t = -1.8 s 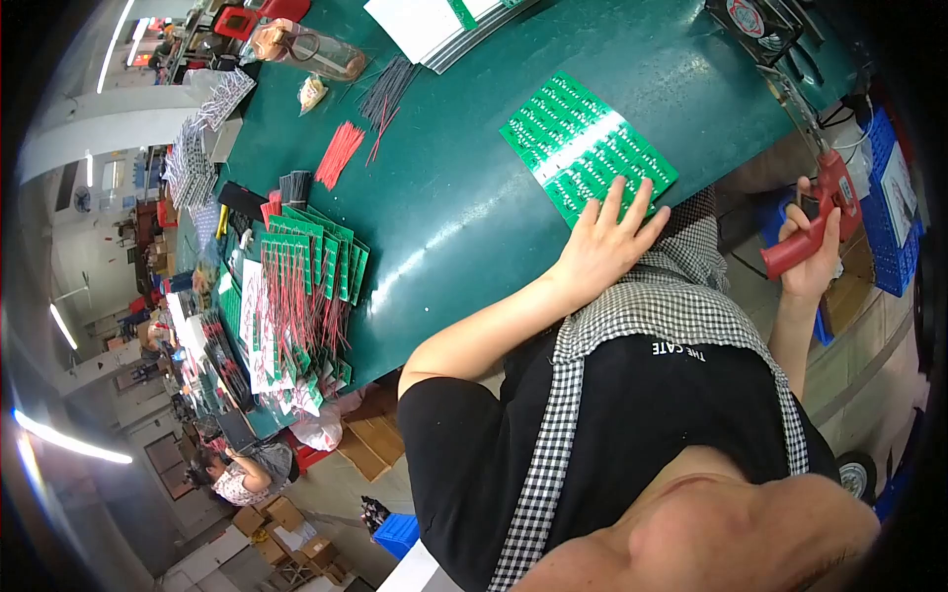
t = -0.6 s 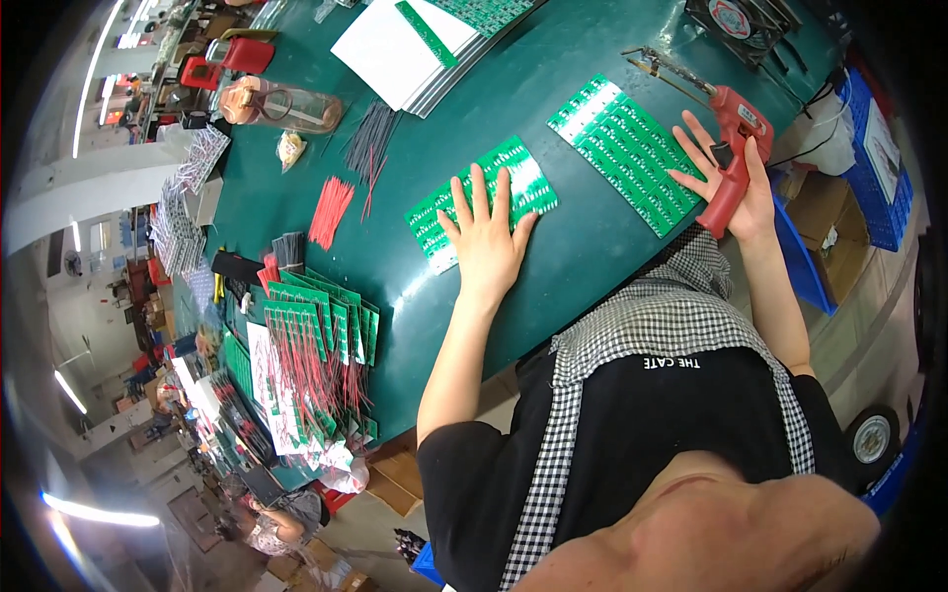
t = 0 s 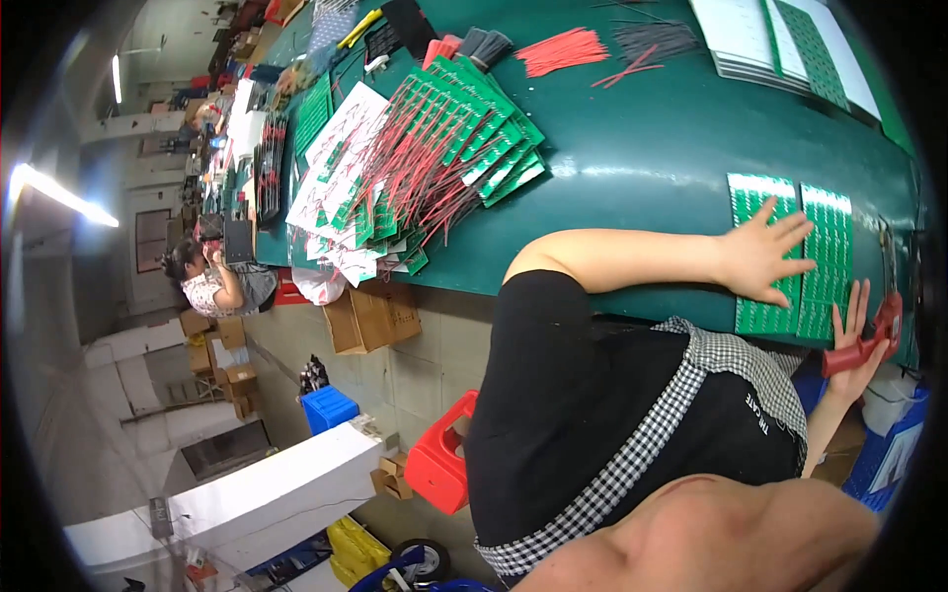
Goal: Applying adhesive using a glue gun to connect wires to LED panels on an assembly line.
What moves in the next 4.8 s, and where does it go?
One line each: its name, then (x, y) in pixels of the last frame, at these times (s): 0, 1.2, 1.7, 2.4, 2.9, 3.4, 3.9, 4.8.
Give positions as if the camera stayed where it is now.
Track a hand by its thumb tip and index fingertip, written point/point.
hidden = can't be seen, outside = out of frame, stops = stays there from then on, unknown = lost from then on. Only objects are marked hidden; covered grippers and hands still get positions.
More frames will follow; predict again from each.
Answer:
red gun-shaped soldering/glue tool: (883, 329) hidden (888, 306) hidden hidden (890, 339) (884, 335) hidden
green LED circuit panel: (763, 255) (760, 236) (750, 235) (750, 237) (756, 240) (769, 241) (791, 255) (791, 255)
green LED circuit panel: (827, 263) (819, 250) (813, 249) (813, 251) (815, 257) (828, 258) (866, 286) (866, 286)
green LED circuit panel: (813, 53) (813, 53) (813, 53) (813, 53) (813, 53) (813, 53) (819, 53) (867, 203)
left hand: (782, 304)/(810, 264) (789, 306)/(819, 269) (799, 287)/(820, 236) (801, 226)/(799, 192) (799, 227)/(801, 191) (790, 216)/(798, 189) (818, 117)/(828, 78) (860, 110)/(860, 107)

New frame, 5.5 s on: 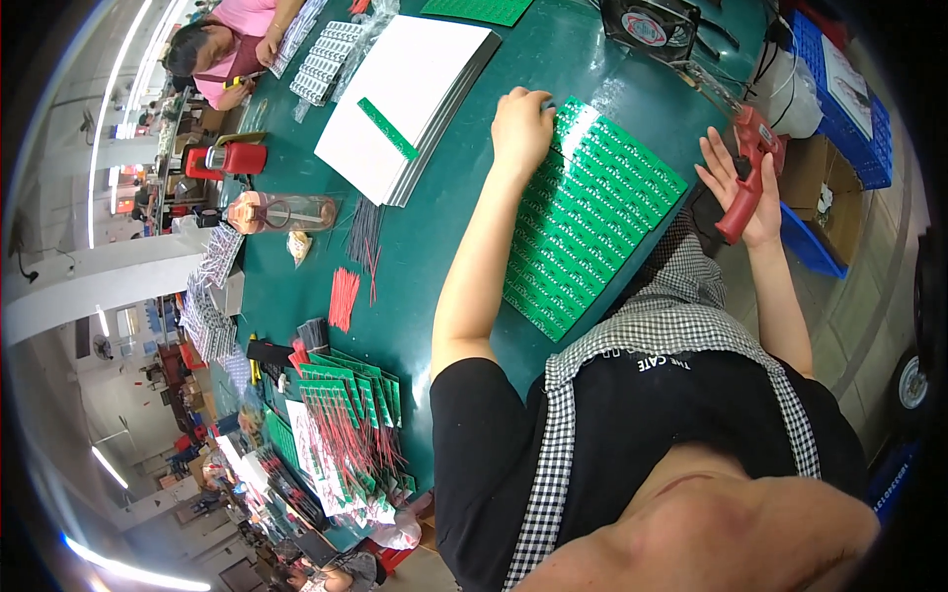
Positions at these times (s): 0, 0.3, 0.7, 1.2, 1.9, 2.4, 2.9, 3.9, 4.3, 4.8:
red gun-shaped soldering/glue tool: (751, 145) (746, 142) (737, 136) (726, 129) (730, 130) hidden hidden (777, 164) (765, 145) (748, 147)
narrow green circuit strip: (388, 129) (388, 129) (388, 129) (388, 129) (388, 129) (388, 129) (388, 129) (490, 84) (620, 106) (622, 126)
left hand: (561, 117)/(554, 100) (652, 234)/(656, 175) unknown

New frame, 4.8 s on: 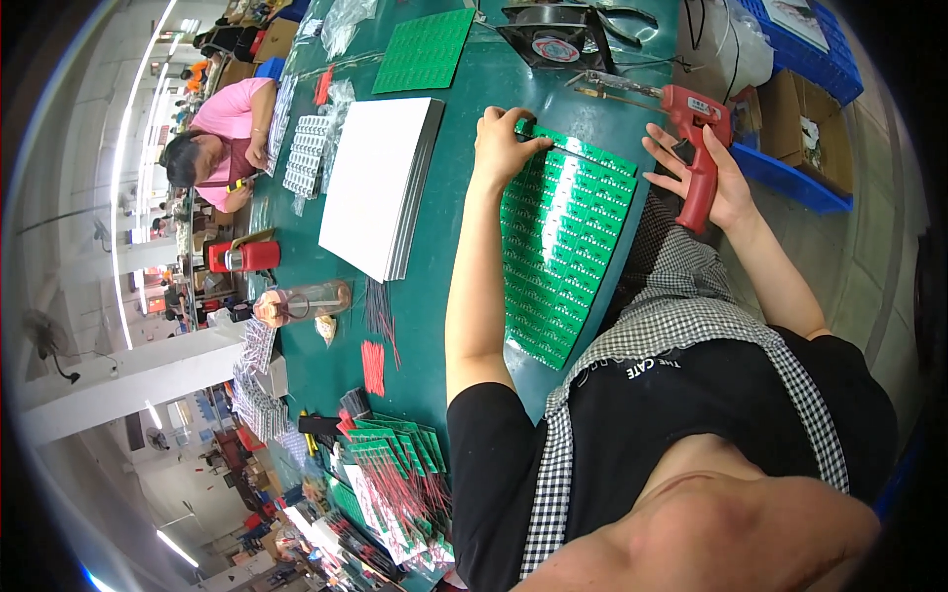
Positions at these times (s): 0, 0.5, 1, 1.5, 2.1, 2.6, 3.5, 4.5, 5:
red gun-shaped soldering/glue tool: (696, 123) (676, 108) (675, 106) (674, 110) (674, 111) (673, 110) (673, 110) hidden hidden
left hand: (548, 143)/(528, 117) (560, 146)/(551, 124) (591, 175)/(577, 139) (597, 185)/(577, 141) (600, 187)/(582, 142) (606, 192)/(588, 146) (608, 205)/(599, 162) (604, 199)/(589, 158) (602, 197)/(589, 157)
right hand: (710, 126)/(669, 111) (683, 110)/(645, 99) stops

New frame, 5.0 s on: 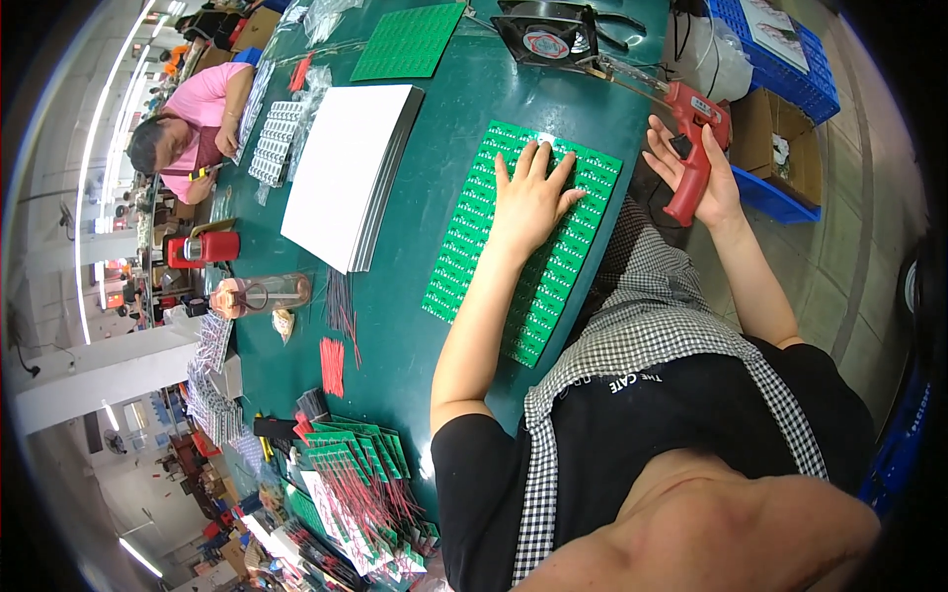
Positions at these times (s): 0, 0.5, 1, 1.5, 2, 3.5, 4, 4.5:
red gun-shaped soldering/glue tool: hidden (689, 122) (681, 111) (679, 111) (682, 112) (663, 124) (660, 111) (644, 97)
green LED circuit panel: (547, 188) (545, 182) (548, 186) (548, 186) (548, 186) (540, 181) (539, 162) (538, 161)
narrow green circuit strip: (555, 144) (558, 142) (558, 142) (559, 141) (555, 145) (531, 225) (540, 199) (539, 198)
left hand: (581, 192)/(570, 152) (583, 187)/(568, 154) (587, 179)/(572, 139) (592, 180)/(580, 140) (578, 172)/(576, 143) (529, 243)/(536, 219) (536, 220)/(546, 192) (541, 216)/(543, 188)

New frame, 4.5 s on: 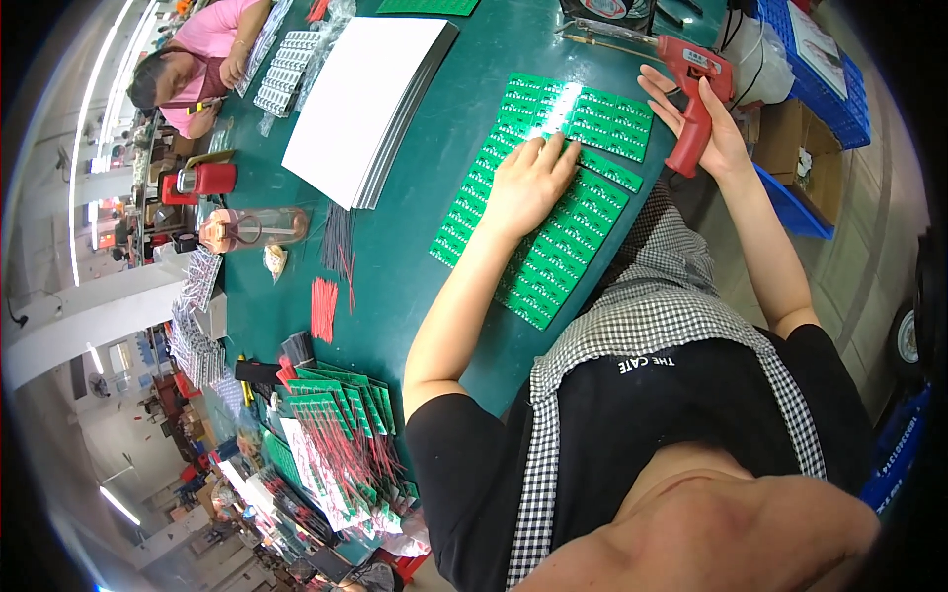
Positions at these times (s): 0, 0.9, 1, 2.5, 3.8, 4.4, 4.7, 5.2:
left hand: (568, 173)/(574, 145) (585, 186)/(579, 135) (585, 185)/(578, 134) (553, 126)/(514, 84) (599, 192)/(592, 139) unknown
right hand: (706, 78)/(664, 59) (698, 68)/(657, 49) (698, 68)/(657, 49) (707, 84)/(664, 61) (698, 77)/(657, 60) (689, 84)/(645, 65) (701, 80)/(657, 61) (715, 72)/(678, 49)

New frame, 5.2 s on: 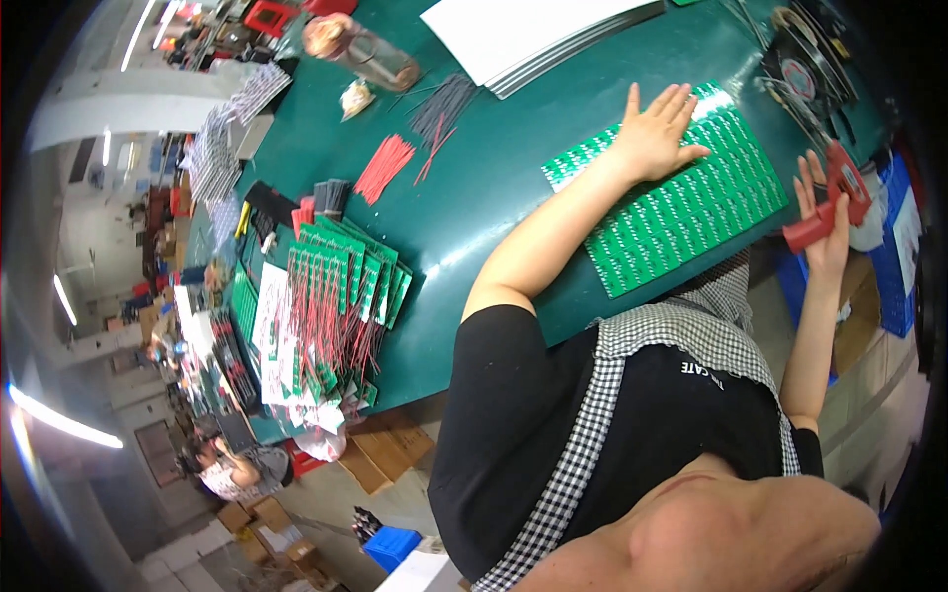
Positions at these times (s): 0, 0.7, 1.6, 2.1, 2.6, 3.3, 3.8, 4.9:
red gun-shaped soldering/glue tool: (840, 186) (853, 203) (833, 237) (830, 240) (826, 238) (758, 211) (710, 222) (672, 210)
bunch of red wires: (384, 167) (384, 167) (388, 159) (386, 163) (385, 168) (605, 267) (648, 319) (645, 274)
left hand: (704, 154)/(689, 97) (441, 164)/(432, 165) (394, 166)/(391, 160) (384, 160)/(382, 154) (380, 158)/(375, 152) (605, 259)/(615, 251) (663, 297)/(673, 293) (669, 256)/(679, 260)
right hand: (845, 190)/(825, 153) (843, 217)/(840, 169) (821, 250)/(824, 213) (820, 254)/(821, 218) (817, 253)/(820, 214) (736, 240)/(741, 195) (687, 282)/(694, 230) (678, 254)/(669, 173)

